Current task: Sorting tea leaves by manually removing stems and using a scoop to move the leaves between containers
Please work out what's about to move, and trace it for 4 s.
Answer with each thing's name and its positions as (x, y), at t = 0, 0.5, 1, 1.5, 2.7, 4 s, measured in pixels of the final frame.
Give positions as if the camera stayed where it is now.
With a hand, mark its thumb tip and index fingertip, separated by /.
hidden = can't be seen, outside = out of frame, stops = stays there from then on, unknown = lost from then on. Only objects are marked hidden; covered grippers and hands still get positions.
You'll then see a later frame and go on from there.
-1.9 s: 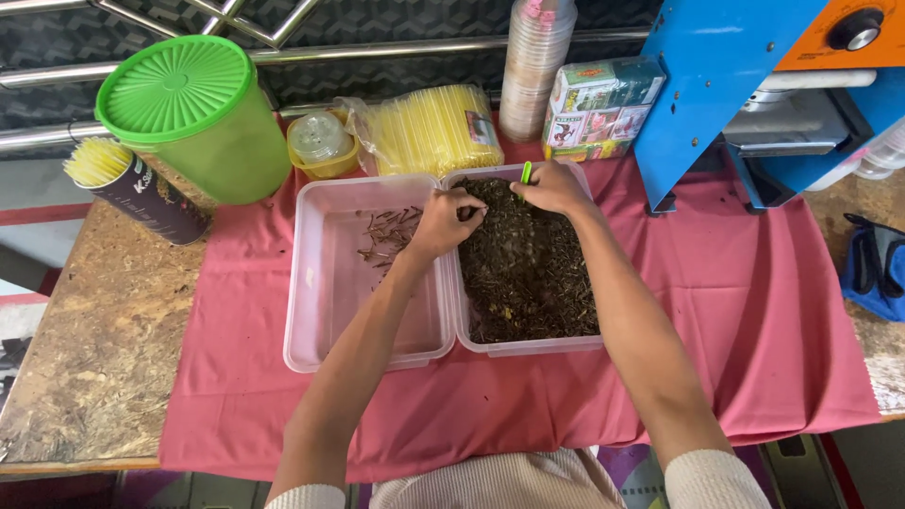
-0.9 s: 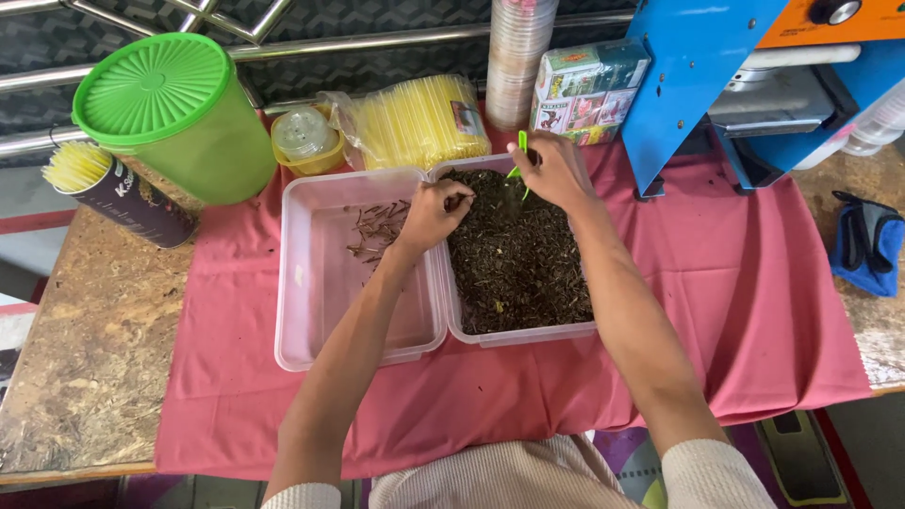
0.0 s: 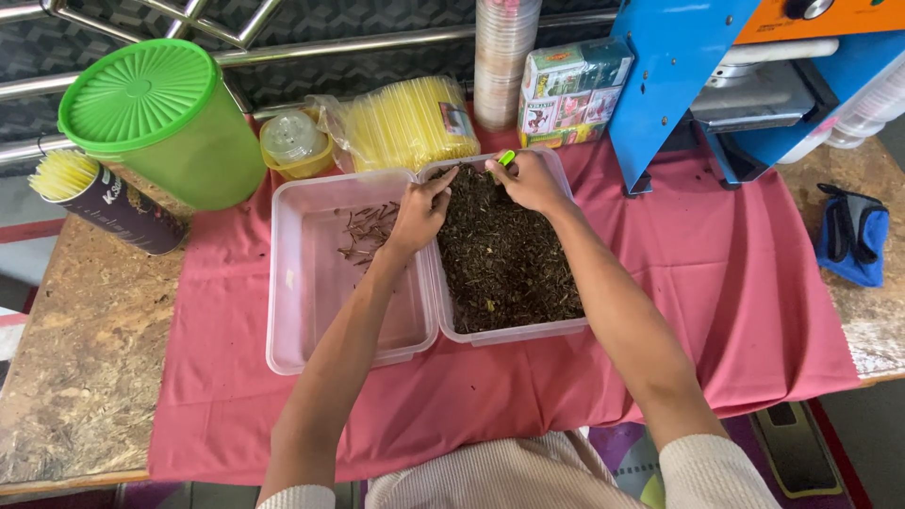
green plastic scoop: (501, 167) (503, 157) (515, 152) (503, 174) (513, 151) (503, 170)
left hand: (446, 190)/(459, 169) (450, 197)/(466, 182) (450, 197)/(469, 193) (450, 196)/(467, 192) (449, 197)/(467, 195) (449, 188)/(463, 181)
right hand: (501, 160)/(498, 174) (511, 146)/(505, 150) (515, 164)/(517, 161) (493, 161)/(503, 182) (508, 153)/(511, 146) (502, 144)/(503, 164)

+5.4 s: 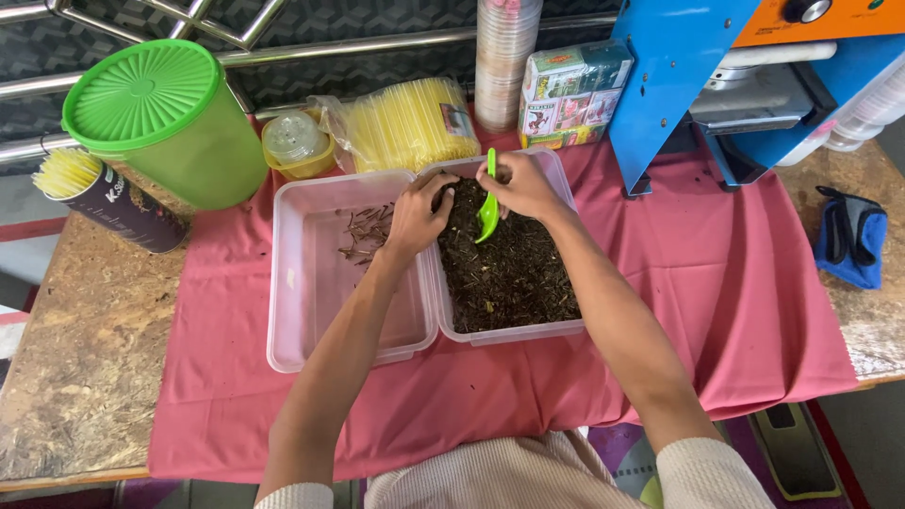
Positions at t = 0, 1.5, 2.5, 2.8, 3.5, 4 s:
green plastic scoop: (489, 202) (476, 185) (495, 177) (492, 180) (492, 179) (504, 169)
left hand: (451, 191)/(460, 181) (452, 192)/(447, 196) (441, 181)/(441, 182) (394, 186)/(387, 187) (352, 240)/(351, 237) (420, 205)/(418, 199)
right hand: (478, 180)/(476, 176) (473, 160)/(469, 154) (494, 152)/(491, 144) (491, 153)/(488, 145) (493, 152)/(491, 141) (508, 138)/(511, 133)

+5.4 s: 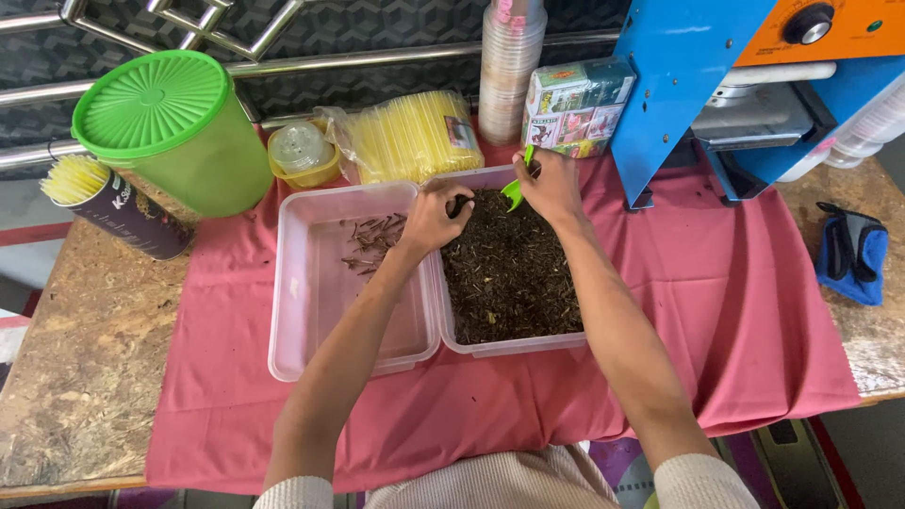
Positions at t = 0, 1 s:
green plastic scoop: (518, 182) (495, 185)
right hand: (520, 160)/(518, 159) (491, 167)/(491, 164)

